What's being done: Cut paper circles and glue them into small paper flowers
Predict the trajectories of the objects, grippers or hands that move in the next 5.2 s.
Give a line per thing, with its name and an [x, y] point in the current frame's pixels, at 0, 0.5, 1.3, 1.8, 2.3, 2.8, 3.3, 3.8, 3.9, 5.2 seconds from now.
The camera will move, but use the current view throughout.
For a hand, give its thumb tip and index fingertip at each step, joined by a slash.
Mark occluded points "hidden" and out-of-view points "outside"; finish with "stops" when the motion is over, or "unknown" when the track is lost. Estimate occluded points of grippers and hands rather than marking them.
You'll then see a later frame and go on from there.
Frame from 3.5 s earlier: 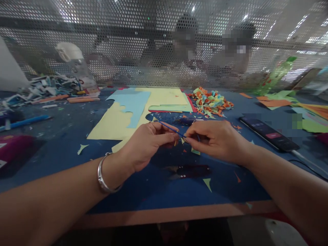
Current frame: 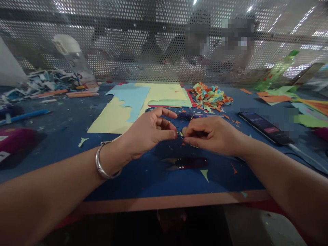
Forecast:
thin blue stick: hidden hidden [212, 145] [210, 143] [211, 143] [212, 144] [189, 154] [187, 150] stops
thin yellow paper strip: [180, 134] [180, 133] [178, 132] [176, 132] [174, 129] [156, 115] [173, 122] [181, 129] stops
left hand: [180, 135]/[176, 119] [178, 135]/[178, 122] [161, 117]/[160, 106] [174, 127]/[166, 112] [169, 119]/[162, 110] [157, 104]/[149, 101] [176, 121]/[167, 116] [182, 128]/[175, 124] [184, 130]/[176, 125] [178, 131]/[180, 130]
right hand: [186, 141]/[190, 143] [186, 140]/[189, 143] [189, 136]/[194, 139] [188, 134]/[191, 138] [188, 133]/[191, 138] [187, 135]/[192, 139] [184, 141]/[187, 145] [185, 131]/[182, 129] [185, 132]/[182, 131] [186, 131]/[185, 133]

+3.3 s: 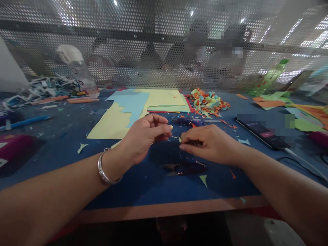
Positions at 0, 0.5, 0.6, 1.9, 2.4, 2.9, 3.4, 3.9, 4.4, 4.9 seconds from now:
thin yellow paper strip: [172, 128] [179, 135] [179, 136] [180, 137] [180, 137] [180, 138] [179, 139] [174, 136] [176, 139] hidden
folded yellow and blue paper flower: [192, 149] [192, 149] [192, 149] [192, 149] [192, 149] [192, 149] [192, 149] [192, 149] [188, 144] [184, 145]
left hand: [174, 127]/[166, 122] [180, 134]/[173, 130] [182, 136]/[174, 131] [176, 137]/[178, 136] [181, 132]/[174, 130] [182, 141]/[175, 130] [177, 140]/[173, 132] [171, 136]/[170, 134] [177, 136]/[174, 136] [184, 142]/[181, 139]
right hand: [182, 147]/[185, 151] [183, 137]/[180, 135] [183, 138]/[180, 136] [184, 137]/[183, 138] [183, 135]/[183, 137] [184, 135]/[184, 137] [186, 136]/[187, 138] [197, 143]/[189, 144] [193, 139]/[190, 141] [187, 140]/[185, 141]

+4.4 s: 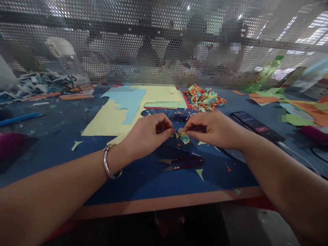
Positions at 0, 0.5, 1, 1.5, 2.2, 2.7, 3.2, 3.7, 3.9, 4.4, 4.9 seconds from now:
folded yellow and blue paper flower: [184, 138] [180, 140] [176, 130] [176, 128] [181, 128] [179, 129] [178, 129] [177, 134] [177, 133] [174, 139] [173, 144]
left hand: [174, 131]/[170, 132] [180, 137]/[178, 134] [175, 131]/[175, 127] [178, 128]/[175, 125] [184, 132]/[178, 127] [177, 128]/[175, 127] [176, 130]/[172, 128] [174, 135]/[172, 135] [173, 134]/[172, 134] [172, 137]/[172, 132] [171, 139]/[173, 134]
right hand: [189, 134]/[187, 136] [184, 135]/[182, 136] [179, 132]/[180, 127] [180, 132]/[178, 125] [182, 131]/[180, 126] [182, 130]/[180, 129] [182, 130]/[180, 131] [183, 135]/[180, 136] [182, 135]/[181, 136] [180, 140]/[178, 140] [178, 146]/[174, 141]

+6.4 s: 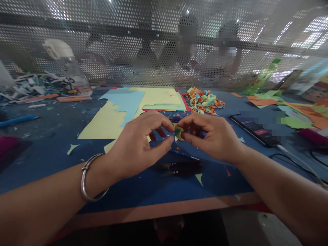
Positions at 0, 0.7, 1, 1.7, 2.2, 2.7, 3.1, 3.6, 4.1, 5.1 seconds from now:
folded yellow and blue paper flower: [178, 133] [177, 134] [177, 134] [175, 135] [175, 132] [175, 133] [175, 134] [174, 135] stops
left hand: [171, 140]/[174, 135] [173, 136]/[171, 133] [173, 136]/[171, 133] [173, 140]/[171, 137] [171, 134]/[169, 132] [168, 136]/[168, 134] [171, 136]/[168, 134] [167, 137]/[168, 138] [165, 140]/[167, 141] [164, 141]/[166, 143]
right hand: [183, 135]/[178, 132] [181, 137]/[177, 133] [181, 137]/[177, 133] [180, 138]/[175, 134] [180, 136]/[174, 129] [178, 135]/[176, 136] [180, 136]/[175, 135] [178, 137]/[174, 135] [178, 137]/[176, 141] [177, 137]/[175, 142]

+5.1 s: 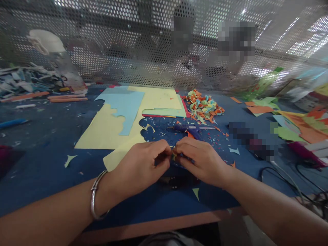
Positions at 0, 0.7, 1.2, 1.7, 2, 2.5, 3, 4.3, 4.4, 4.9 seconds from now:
folded yellow and blue paper flower: [173, 154] [172, 154] [164, 136] [156, 127] [156, 125] [162, 130] [164, 133] stops
blue hot glue gun: [188, 130] [188, 130] [188, 130] [190, 125] [200, 119] [200, 123] [202, 126] stops
left hand: [165, 157]/[166, 160] [163, 157]/[165, 161] [158, 139]/[157, 139] [155, 130]/[150, 128] [156, 129]/[151, 128] [161, 134]/[156, 132] [162, 136]/[159, 135] stops
right hand: [179, 155]/[176, 159] [180, 155]/[173, 159] [196, 136]/[202, 137] [194, 137]/[198, 131] [195, 128]/[202, 133] [193, 135]/[199, 144] [193, 141]/[200, 150] [193, 142]/[207, 154] [193, 142]/[209, 154] [193, 142]/[211, 153]

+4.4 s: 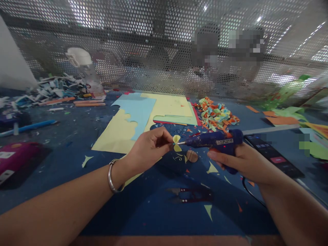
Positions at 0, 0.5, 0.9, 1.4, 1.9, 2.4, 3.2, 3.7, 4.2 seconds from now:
thin yellow paper strip: [178, 158] [178, 158] [178, 158] [178, 158] [178, 158] [180, 157] [182, 157] [188, 154] [189, 154]
folded yellow and blue paper flower: [177, 143] [177, 143] [172, 134] [171, 132] [173, 134] [174, 135] [178, 141] [185, 152] [185, 153]
blue hot glue gun: [220, 140] [220, 140] [221, 137] [211, 134] [203, 136] stops
left hand: [173, 146]/[171, 145] [173, 146]/[171, 146] [169, 139]/[166, 137] [172, 137]/[167, 135] [173, 139]/[168, 136] [173, 140]/[169, 137] [174, 144]/[172, 143] [175, 153]/[181, 154] [174, 153]/[181, 156]
right hand: [206, 154]/[224, 168] [207, 153]/[226, 167] [207, 150]/[223, 163] [204, 138]/[211, 147] [185, 159]/[184, 157] [184, 158]/[183, 160] [189, 156]/[186, 157] [192, 154]/[193, 158] [191, 156]/[191, 159]

